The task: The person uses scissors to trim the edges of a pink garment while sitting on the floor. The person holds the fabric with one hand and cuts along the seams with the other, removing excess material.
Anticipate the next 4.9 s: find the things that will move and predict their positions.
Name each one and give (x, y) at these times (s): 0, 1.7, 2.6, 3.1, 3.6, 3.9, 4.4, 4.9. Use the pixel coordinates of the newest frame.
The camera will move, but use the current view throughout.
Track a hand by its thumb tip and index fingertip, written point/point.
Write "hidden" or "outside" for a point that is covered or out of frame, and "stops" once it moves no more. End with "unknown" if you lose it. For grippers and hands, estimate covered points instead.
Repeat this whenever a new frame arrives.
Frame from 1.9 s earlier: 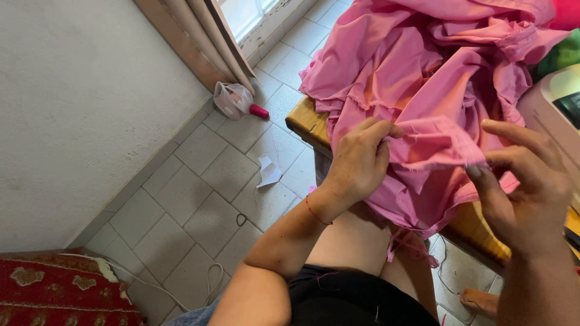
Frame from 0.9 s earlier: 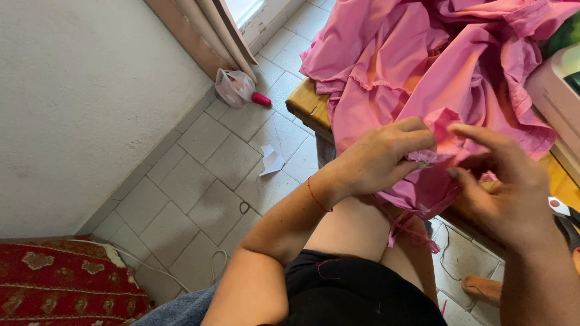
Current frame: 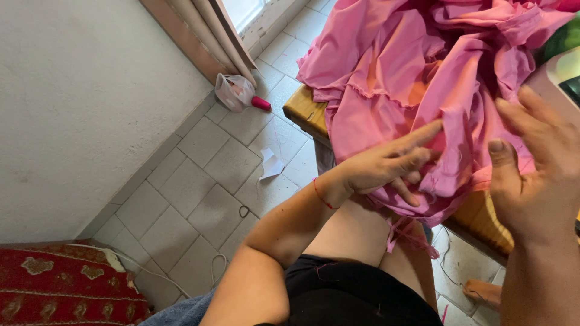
pink garment: (431, 95) (431, 95) (417, 94) (415, 93) (415, 95) (415, 95) (417, 95) (420, 95)
black and red scissors: hidden (544, 220) (467, 201) (462, 196) (449, 203) (452, 207) (457, 209) (460, 207)
left hand: (423, 156)/(439, 123) (437, 151)/(414, 165) (419, 169)/(393, 180) (418, 171)/(421, 172) (405, 179)/(415, 185) (405, 180)/(406, 189) (409, 181)/(416, 186) (416, 183)/(434, 176)
right hand: (493, 134)/(507, 102) (524, 222)/(513, 197) (449, 187)/(460, 210) (443, 182)/(450, 203) (432, 188)/(454, 216) (436, 191)/(449, 219) (439, 191)/(453, 222) (445, 184)/(450, 217)

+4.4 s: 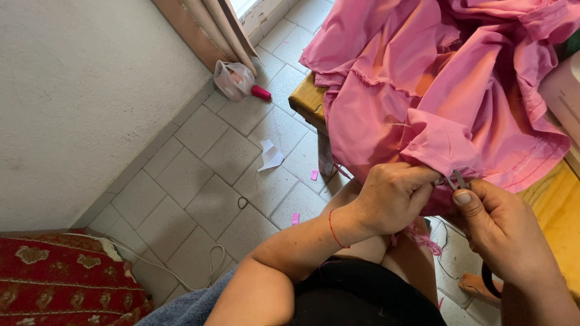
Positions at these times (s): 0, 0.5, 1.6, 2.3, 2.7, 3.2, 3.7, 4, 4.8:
black and red scissors: (473, 210) (477, 209) (480, 217) (532, 232) (503, 200) (564, 207) (495, 207) (495, 222) (463, 309)
left hand: (426, 181)/(434, 187) (432, 183)/(452, 176) (442, 169)/(417, 195) (437, 165)/(429, 182) (441, 166)/(453, 139) (438, 162)/(439, 124) (445, 168)/(432, 149) (424, 148)/(415, 151) (435, 171)/(427, 179)
right hand: (456, 192)/(469, 224) (464, 185)/(467, 219) (453, 202)/(455, 212) (548, 183)/(526, 191) (457, 180)/(478, 180) (524, 168)/(531, 172) (453, 184)/(460, 179) (448, 207)/(455, 205) outside

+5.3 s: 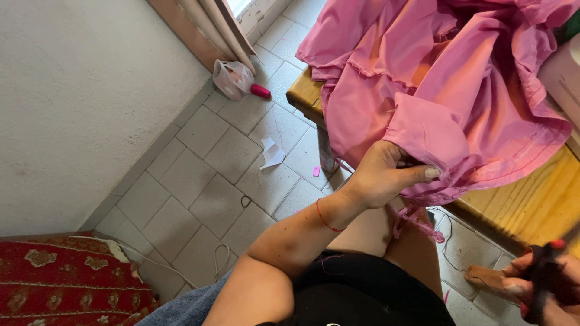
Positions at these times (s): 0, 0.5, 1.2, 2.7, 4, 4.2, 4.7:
black and red scissors: (554, 248) (503, 227) (501, 218) (507, 219) (511, 221) (512, 222) (509, 219)
left hand: (437, 174)/(438, 164) (432, 182)/(429, 180) (441, 183)/(448, 169) (448, 185)/(454, 184) (449, 181)/(459, 179) (451, 182)/(463, 180) (452, 185)/(462, 187)
right hand: (510, 280)/(517, 265) (530, 275)/(535, 253) (527, 261)/(529, 244) (532, 263)/(524, 257) (530, 262)/(523, 235) (544, 269)/(525, 239) (532, 261)/(527, 252)

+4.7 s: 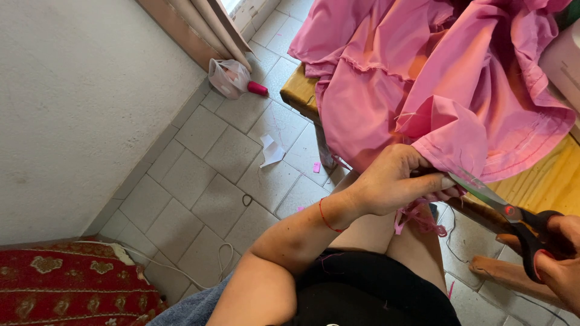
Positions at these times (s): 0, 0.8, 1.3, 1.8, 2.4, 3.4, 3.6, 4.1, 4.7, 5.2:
black and red scissors: (511, 212) (522, 213) (520, 212) (516, 212) (516, 213) (529, 217) (525, 217) (521, 217) (523, 216) (532, 222)
left hand: (451, 181)/(462, 183) (453, 176)/(456, 173) (456, 186)/(466, 183) (458, 189)/(469, 183) (459, 192)/(470, 188) (458, 179)/(467, 172) (457, 181)/(464, 178) (460, 191)/(465, 192) (467, 193)/(476, 190) (485, 231)/(474, 173)
right hand: (536, 255)/(531, 246) (551, 255)/(540, 232) (549, 253)/(536, 237) (544, 261)/(537, 248) (545, 255)/(525, 242) (565, 263)/(562, 225) (554, 260)/(538, 239) (545, 256)/(536, 251) (542, 260)/(535, 244) (546, 258)/(522, 246)

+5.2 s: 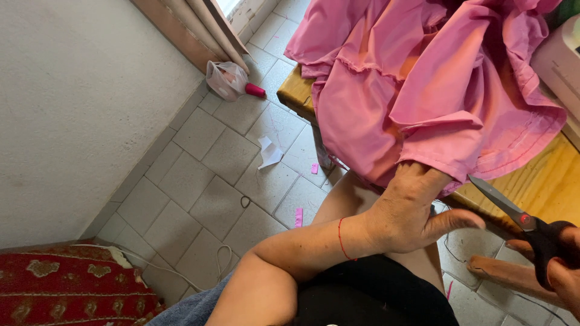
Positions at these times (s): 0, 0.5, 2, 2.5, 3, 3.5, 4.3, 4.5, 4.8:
black and red scissors: (527, 220) (519, 222) hidden hidden hidden (526, 237) (498, 230) stops
left hand: (478, 227)/(467, 170) (481, 237)/(467, 178) (469, 222)/(450, 190) (448, 191)/(455, 191) (399, 147)/(418, 135) (442, 154)/(440, 178) (430, 153)/(459, 146) stops
right hand: (541, 255)/(517, 243) (543, 264)/(535, 236) unknown

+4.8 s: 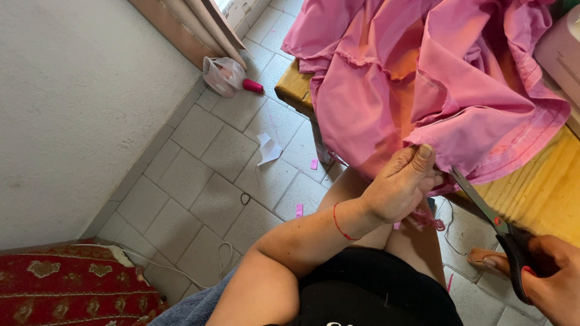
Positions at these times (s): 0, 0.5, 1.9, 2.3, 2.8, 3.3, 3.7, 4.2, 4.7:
black and red scissors: (499, 224) (499, 222) (468, 178) (458, 220) (543, 254) (503, 245) (502, 242) (502, 239) (504, 235)
left hand: (428, 147)/(457, 138) (435, 153)/(468, 144) (477, 169)/(481, 163) (464, 219)/(460, 211) (405, 174)/(469, 133) (439, 194)/(477, 151) (435, 190)/(480, 151) (439, 197)/(486, 158) (455, 185)/(433, 196)
right hand: (491, 262)/(524, 271) (489, 258)/(529, 271) outside (487, 280)/(441, 239) (523, 291)/(544, 249) (508, 289)/(517, 253) (507, 283)/(514, 246) (507, 274)/(493, 248) (517, 272)/(516, 243)

